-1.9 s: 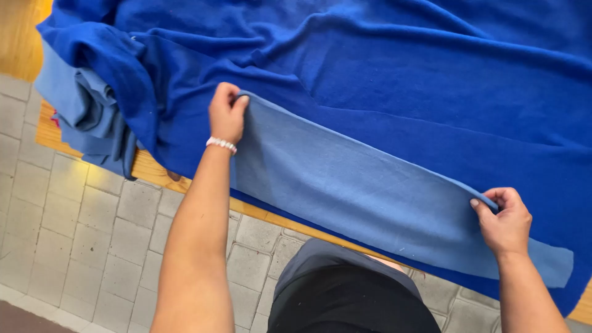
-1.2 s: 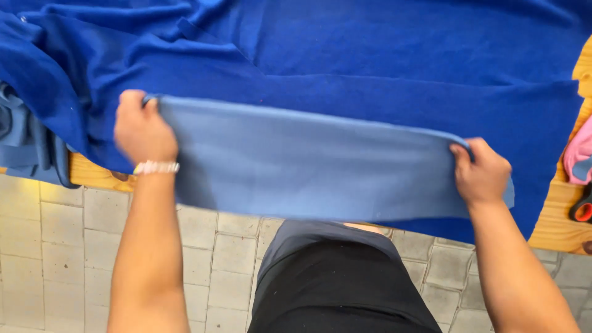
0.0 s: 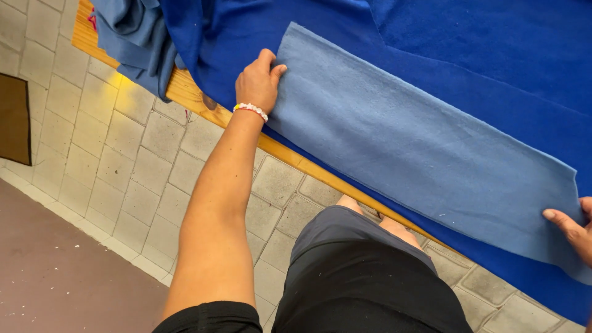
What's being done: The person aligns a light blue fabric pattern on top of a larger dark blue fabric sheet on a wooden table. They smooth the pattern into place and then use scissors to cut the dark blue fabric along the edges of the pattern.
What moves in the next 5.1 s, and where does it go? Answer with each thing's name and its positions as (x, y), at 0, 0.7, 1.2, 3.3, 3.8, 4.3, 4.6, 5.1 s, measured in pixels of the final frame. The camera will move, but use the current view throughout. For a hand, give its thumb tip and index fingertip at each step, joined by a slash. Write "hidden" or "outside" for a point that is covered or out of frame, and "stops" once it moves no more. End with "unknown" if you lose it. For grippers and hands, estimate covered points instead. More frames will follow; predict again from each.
light blue fabric pattern piece: (421, 153) (411, 151) (408, 151) (374, 139) (421, 162) (429, 167) (416, 157) (401, 148)
left hand: (282, 66)/(272, 67) (268, 87)/(255, 94) (267, 85)/(256, 87) unknown
right hand: (544, 208)/(562, 209) (557, 231)/(584, 240) (566, 244)/(584, 251) outside outside unknown

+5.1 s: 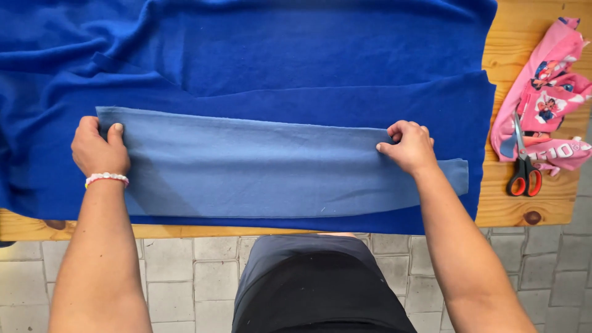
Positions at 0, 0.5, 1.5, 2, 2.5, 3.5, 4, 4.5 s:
light blue fabric pattern piece: (268, 170) (275, 168) (278, 162) (277, 163) (282, 164) (264, 159) (251, 160) (261, 159)
left hand: (117, 125)/(103, 127) (104, 126)/(95, 127) (111, 124)/(103, 121) (116, 129)/(103, 134) (121, 147)/(105, 159) (118, 156)/(108, 166) (111, 187)/(118, 163) unknown
right hand: (379, 146)/(388, 137) (389, 131)/(392, 131) (390, 134)/(391, 127) (384, 131)/(390, 124) (382, 127)/(391, 121) (383, 129)/(394, 121) (452, 179)/(466, 174) (455, 179)/(462, 175)

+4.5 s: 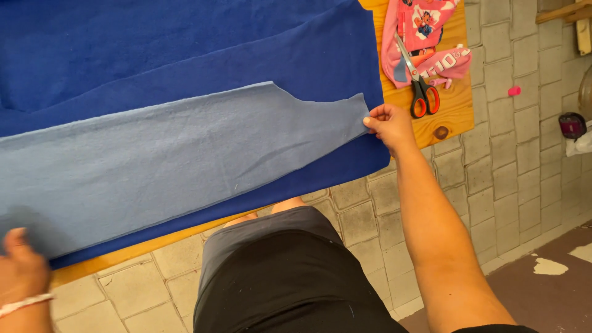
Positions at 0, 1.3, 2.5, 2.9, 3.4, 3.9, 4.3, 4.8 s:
light blue fabric pattern piece: (162, 162) (176, 153) (177, 157) (190, 158) (194, 154) (152, 162) (153, 162) (157, 162)
right hand: (363, 121)/(370, 115) (372, 123)/(377, 122) (359, 120)/(367, 110) (357, 120)/(363, 113) (354, 120)/(358, 110) (264, 183)/(259, 179) (263, 178)/(261, 180) (265, 179)/(265, 182)

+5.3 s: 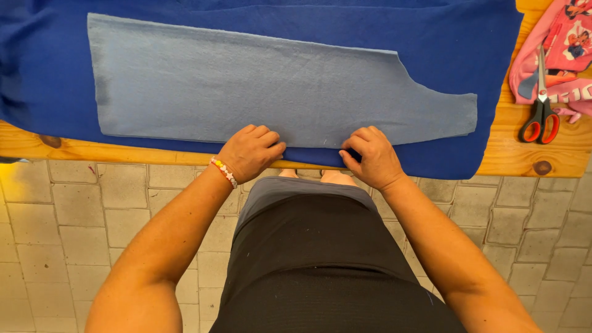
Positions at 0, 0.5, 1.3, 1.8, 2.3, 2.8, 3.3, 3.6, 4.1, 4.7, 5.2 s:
light blue fabric pattern piece: (266, 93) (270, 94) (270, 93) (289, 96) (262, 93) (279, 97) (284, 98) (277, 99) (279, 103) (287, 109) (289, 109)
left hand: (283, 152)/(280, 147) (265, 200)/(276, 149) (101, 131)/(99, 119) (124, 127)/(105, 127) (118, 129)/(100, 127) (124, 128)/(109, 130) (119, 123)/(115, 126) (104, 118)/(98, 122) (110, 127)/(104, 130) (126, 129)/(114, 134) (108, 130)/(106, 135)
right hand: (342, 151)/(348, 150) (329, 150)/(334, 147) (319, 134)/(314, 124) (427, 140)/(428, 145) (378, 150)/(373, 154) (383, 138)/(392, 151) (376, 140)/(386, 149) (379, 143)/(387, 151) (378, 149)/(383, 154) (373, 150)/(385, 157) (375, 147)/(391, 155)

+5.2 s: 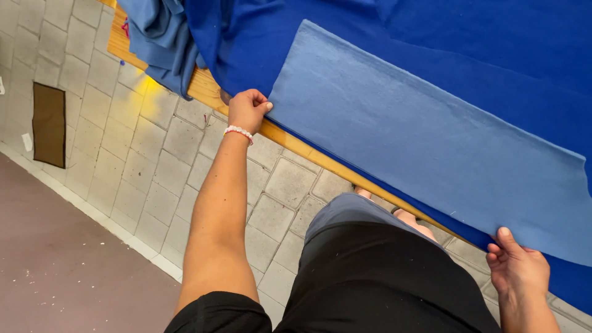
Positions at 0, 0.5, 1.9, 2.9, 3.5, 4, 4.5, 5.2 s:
light blue fabric pattern piece: (435, 153) (432, 150) (415, 141) (426, 154) (425, 153) (424, 151) (425, 148) (417, 143)
left hand: (269, 104)/(267, 108) (270, 106)/(264, 109) (267, 109)/(260, 107) (270, 107)/(264, 110) (270, 109)/(263, 113) (286, 81)/(275, 88) (283, 80)/(275, 83) (353, 172)/(366, 123)
right hand: (502, 228)/(518, 244) (499, 227)/(502, 237) (493, 231)/(504, 242) (492, 232)/(500, 241) (492, 233)/(495, 239) (497, 233)/(504, 244) (495, 234)/(497, 241) (491, 233)/(495, 240)

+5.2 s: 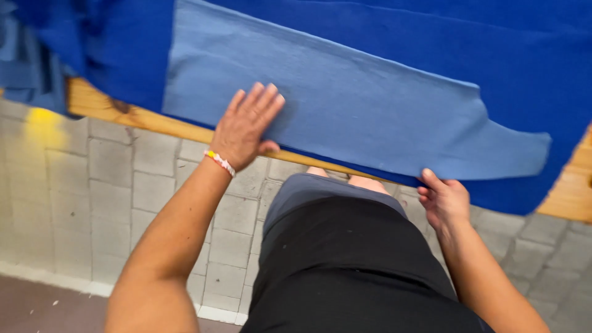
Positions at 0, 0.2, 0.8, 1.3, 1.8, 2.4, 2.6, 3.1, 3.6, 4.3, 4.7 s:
light blue fabric pattern piece: (338, 104) (327, 102) (324, 96) (345, 100) (364, 100) (368, 105) (374, 104) (379, 105) (383, 106) (388, 104) (379, 105)
left hand: (280, 151)/(278, 97) (299, 176)/(313, 124) (376, 203)/(419, 161) (403, 200)/(450, 155) (425, 192)/(463, 144) (458, 198)/(500, 153) (456, 198)/(502, 154) (459, 201)/(504, 159) (489, 202)/(541, 165) (491, 207)/(543, 166) (465, 144)/(484, 111)
right hand: (424, 170)/(429, 176) (422, 172)/(427, 178) (422, 170)/(423, 176) (510, 173)/(507, 174) (530, 168)/(533, 168) (530, 158)/(542, 154) (538, 158)/(549, 155) (541, 154)/(550, 152) (542, 157)/(553, 152) (560, 155)/(568, 151) (537, 148)/(537, 147)

